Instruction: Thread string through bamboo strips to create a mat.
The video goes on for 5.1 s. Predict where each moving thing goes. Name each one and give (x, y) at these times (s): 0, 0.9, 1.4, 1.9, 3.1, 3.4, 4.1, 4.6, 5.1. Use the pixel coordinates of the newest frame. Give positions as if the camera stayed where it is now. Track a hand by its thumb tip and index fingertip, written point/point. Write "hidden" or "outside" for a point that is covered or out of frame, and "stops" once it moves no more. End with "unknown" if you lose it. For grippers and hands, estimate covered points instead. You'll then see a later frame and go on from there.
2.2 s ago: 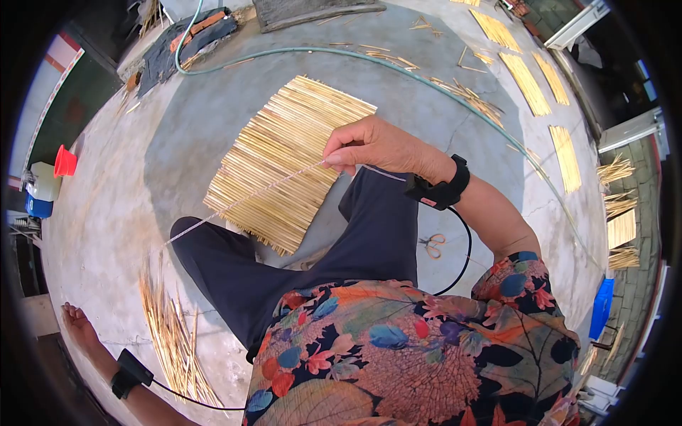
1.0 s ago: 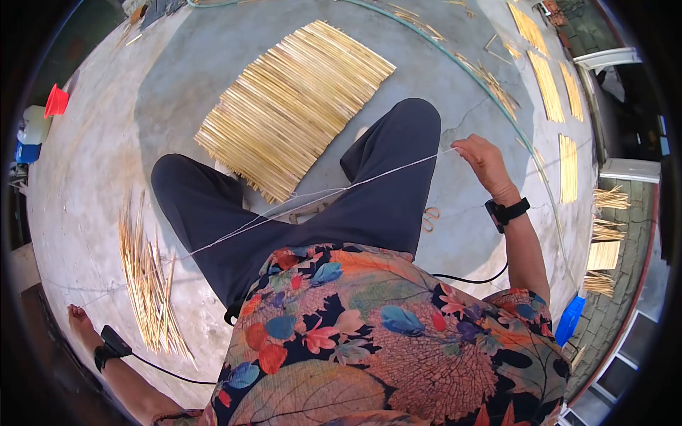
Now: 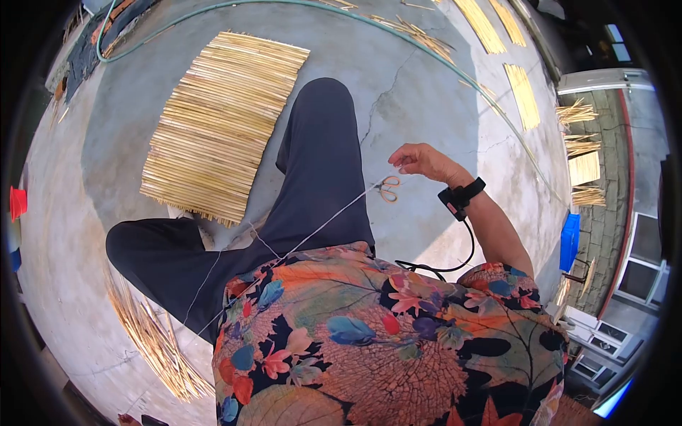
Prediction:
thin white string: (282, 259) (325, 242) (310, 239) (293, 236) (224, 292) (196, 277) (46, 240) (195, 186) (184, 194)
left hand: (125, 421)/(124, 421) outside unknown
right hand: (403, 168)/(393, 161) (365, 199)/(350, 197) unknown

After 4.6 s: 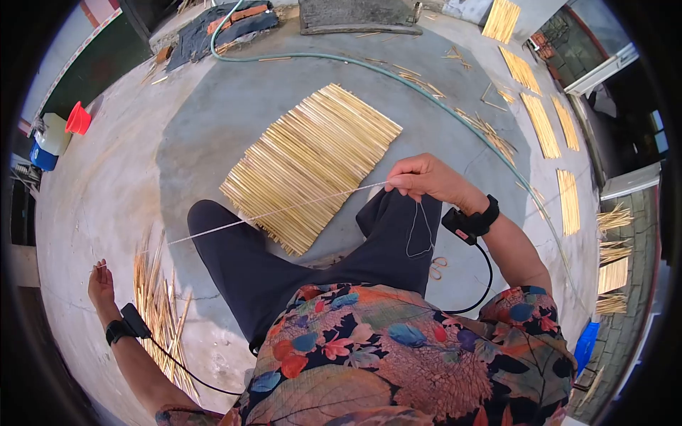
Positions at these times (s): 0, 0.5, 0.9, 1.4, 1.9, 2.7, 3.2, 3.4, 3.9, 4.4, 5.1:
thin white string: (298, 206) (324, 205) (403, 222) (351, 236) (348, 238) (351, 224) (324, 217) (310, 214) (346, 208) (328, 205) (358, 188)
left hand: (92, 263)/(96, 260) (128, 173)/(125, 172) (341, 187)/(338, 185) (195, 189)/(195, 195) (140, 176)/(145, 182) (105, 163)/(110, 163) (116, 164)/(124, 164) (142, 160)/(149, 163) (170, 184)/(169, 179) (136, 198)/(137, 194) (124, 193)/(126, 190)
right hand: (392, 176)/(386, 185) (360, 185)/(358, 194) (383, 186)/(375, 189) (437, 241)/(432, 234) (432, 252)/(431, 239) (463, 238)/(466, 234) (471, 235)/(470, 229) (486, 233)/(485, 228) (512, 209)/(512, 206) (500, 198)/(500, 193) (500, 184)/(502, 181)

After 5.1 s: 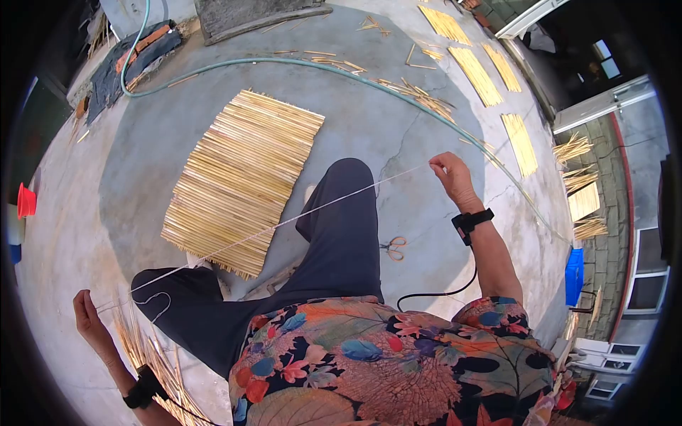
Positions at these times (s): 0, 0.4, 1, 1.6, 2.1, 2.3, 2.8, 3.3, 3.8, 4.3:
thin white string: (272, 228) (227, 272) (227, 250) (252, 237) (178, 256) (182, 235) (247, 174) (252, 188) (317, 259) (345, 240)
large bamboo strip mat: (242, 179) (242, 179) (242, 179) (242, 179) (242, 179) (242, 179) (244, 187) (237, 189) (219, 186) (225, 220)
left hand: (84, 293)/(85, 288) (132, 278)/(134, 273) (200, 280)/(199, 262) (133, 294)/(132, 295) (164, 267)/(163, 262) (167, 246)/(171, 244) (217, 260)/(219, 269) (206, 248)/(210, 251) (172, 222)/(175, 218) (199, 269)/(209, 272)
right hand: (434, 164)/(436, 160) (421, 173)/(416, 163) (267, 215)/(268, 226) (437, 152)/(435, 156) (186, 256)/(177, 233) (195, 237)/(203, 251) (251, 174)/(251, 186) (254, 188)/(253, 198) (291, 223)/(284, 227) (269, 263)/(266, 261)

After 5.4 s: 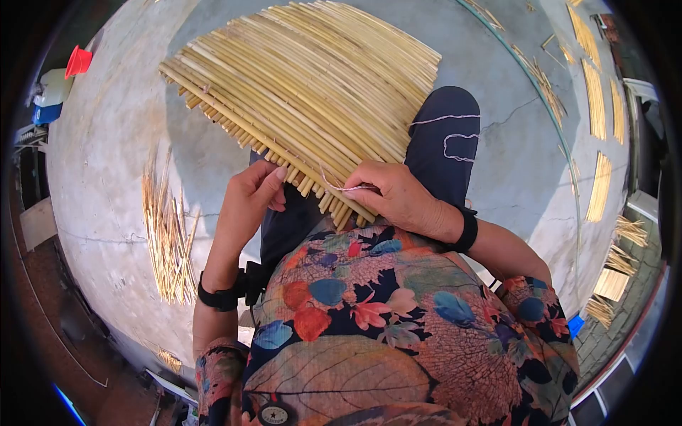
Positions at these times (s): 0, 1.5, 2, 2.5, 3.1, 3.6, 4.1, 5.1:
thin white string: (442, 122) (440, 127) (424, 148) (442, 140) (362, 146) (357, 115) (369, 146) (416, 120)
large bamboo strip mat: (314, 101) (306, 74) stops
left hand: (283, 168)/(285, 174) (349, 163)/(357, 142) (357, 171)/(359, 168) (345, 166)/(357, 151) (309, 121)/(326, 109) (351, 141)/(359, 133) (359, 152)/(364, 152) (385, 133)/(390, 132)
right hand: (351, 193)/(352, 184) (391, 147)/(383, 154) (402, 154)/(394, 113) (390, 168)/(384, 166) (380, 154)/(372, 148) (371, 116)/(350, 109) (377, 159)/(365, 129) (458, 123)/(442, 119)

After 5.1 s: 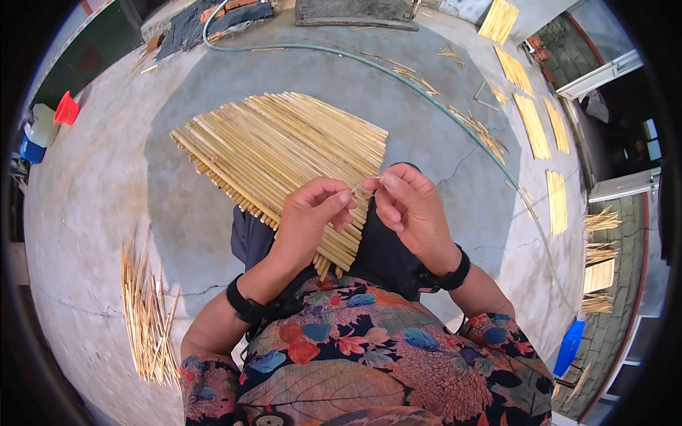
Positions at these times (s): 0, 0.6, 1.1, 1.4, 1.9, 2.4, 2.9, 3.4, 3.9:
thin white string: (368, 180) (361, 184) (357, 192) (358, 199) (356, 210) (355, 201) (350, 199) (350, 195) (348, 202)
left hand: (349, 193)/(352, 193) (357, 192)/(366, 190) (351, 195)/(359, 200) (349, 200)/(356, 204) (350, 213)/(353, 215) (345, 209)/(351, 207) (342, 207)/(346, 202) (341, 201)/(347, 199) (341, 197)/(349, 201)
right hand: (394, 175)/(384, 175) (374, 202)/(370, 193) (370, 210)/(371, 202) (368, 206)/(367, 202) (358, 205)/(356, 208) (364, 203)/(365, 183) (356, 206)/(358, 191) (359, 196)/(350, 182) (359, 199)/(346, 191)

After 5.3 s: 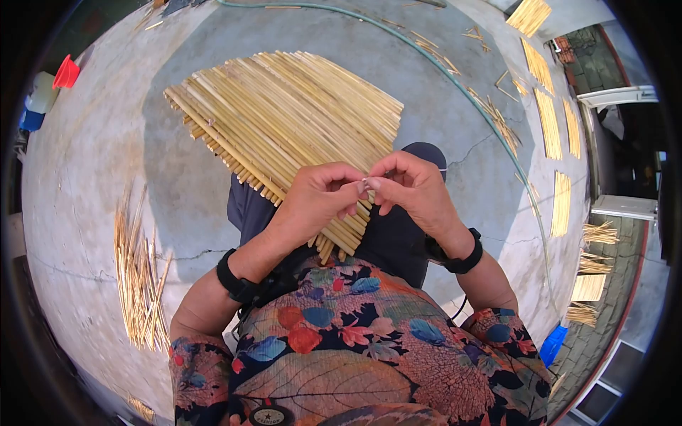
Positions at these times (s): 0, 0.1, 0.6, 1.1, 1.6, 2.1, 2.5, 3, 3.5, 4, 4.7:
thin white string: (364, 185) (367, 187) (366, 193) (365, 198) (361, 198) (360, 195) (364, 194) (363, 193) (350, 219) (336, 226) (328, 219)
left hand: (359, 184)/(368, 184) (361, 185)/(369, 185) (363, 190)/(372, 192) (360, 194)/(368, 196) (357, 190)/(365, 194) (356, 188)/(361, 194) (359, 196)/(365, 198) (352, 194)/(358, 194) (324, 227)/(328, 227) (319, 252)/(322, 250) (323, 217)/(323, 220)
right hand: (374, 178)/(372, 175) (374, 179)/(373, 176) (372, 186)/(374, 183) (370, 192)/(374, 188) (376, 188)/(374, 192) (375, 184)/(372, 186) (382, 176)/(377, 179) (380, 175)/(376, 178) (346, 220)/(343, 220) (344, 210)/(341, 200) (330, 220)/(327, 213)

